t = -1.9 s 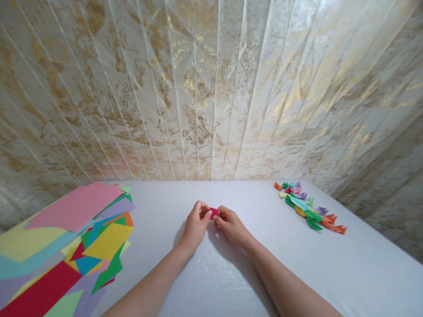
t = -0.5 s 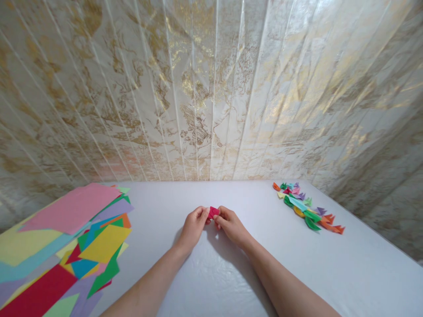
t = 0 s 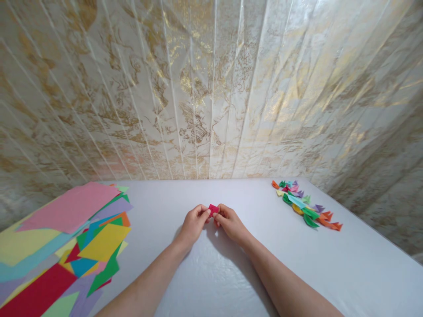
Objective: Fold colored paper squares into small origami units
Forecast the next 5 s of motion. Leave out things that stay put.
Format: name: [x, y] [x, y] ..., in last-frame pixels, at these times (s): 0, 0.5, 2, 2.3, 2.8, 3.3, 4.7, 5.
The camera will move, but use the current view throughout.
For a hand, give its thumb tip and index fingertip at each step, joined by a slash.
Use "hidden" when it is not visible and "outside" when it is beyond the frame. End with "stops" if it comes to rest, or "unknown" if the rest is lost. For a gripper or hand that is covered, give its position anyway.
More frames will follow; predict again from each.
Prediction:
left hand: [212, 211]/[211, 216] [211, 210]/[210, 214] [213, 210]/[210, 215] [211, 208]/[210, 215] [212, 209]/[210, 213] [208, 208]/[205, 209] [213, 211]/[211, 211] [215, 212]/[213, 214]

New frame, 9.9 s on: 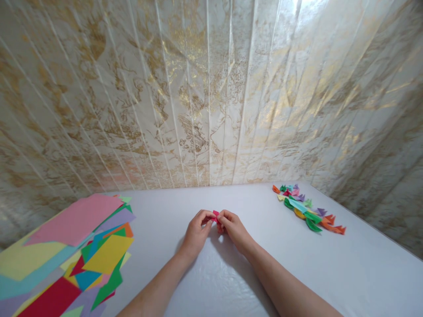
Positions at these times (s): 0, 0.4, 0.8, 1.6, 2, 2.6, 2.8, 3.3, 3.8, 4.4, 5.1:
left hand: [212, 221]/[216, 219] [213, 218]/[214, 220] [212, 219]/[211, 220] [212, 219]/[210, 222] [211, 220]/[209, 222] [208, 217]/[205, 220] [208, 217]/[206, 220] [207, 216]/[205, 219] [209, 217]/[207, 220] [215, 217]/[214, 222] [213, 215]/[212, 221]
right hand: [217, 217]/[219, 222] [215, 217]/[218, 223] [213, 219]/[217, 225] [214, 219]/[217, 226] [211, 221]/[216, 227] [212, 226]/[213, 228] [210, 226]/[213, 228] [213, 224]/[213, 228] [210, 222]/[214, 228] [213, 219]/[217, 225] [214, 222]/[217, 227]

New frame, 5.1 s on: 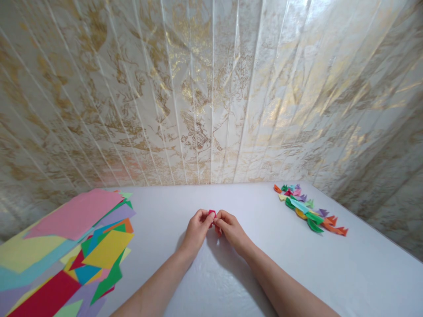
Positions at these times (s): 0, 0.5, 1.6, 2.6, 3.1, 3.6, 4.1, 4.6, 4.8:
right hand: [214, 220]/[217, 225] [212, 219]/[217, 231] [211, 220]/[214, 232] [211, 217]/[214, 228] [212, 216]/[215, 227] [217, 215]/[216, 215] stops

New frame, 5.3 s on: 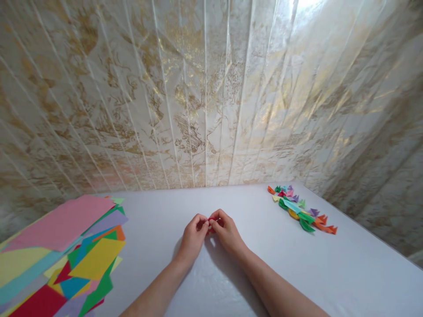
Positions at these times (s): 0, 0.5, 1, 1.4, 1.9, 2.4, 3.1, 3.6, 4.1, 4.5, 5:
right hand: [210, 220]/[211, 223] [213, 216]/[215, 219] [214, 214]/[216, 217] [217, 212]/[216, 213] [214, 220]/[211, 217] [214, 220]/[210, 221] [211, 221]/[210, 225] [214, 222]/[209, 223] stops

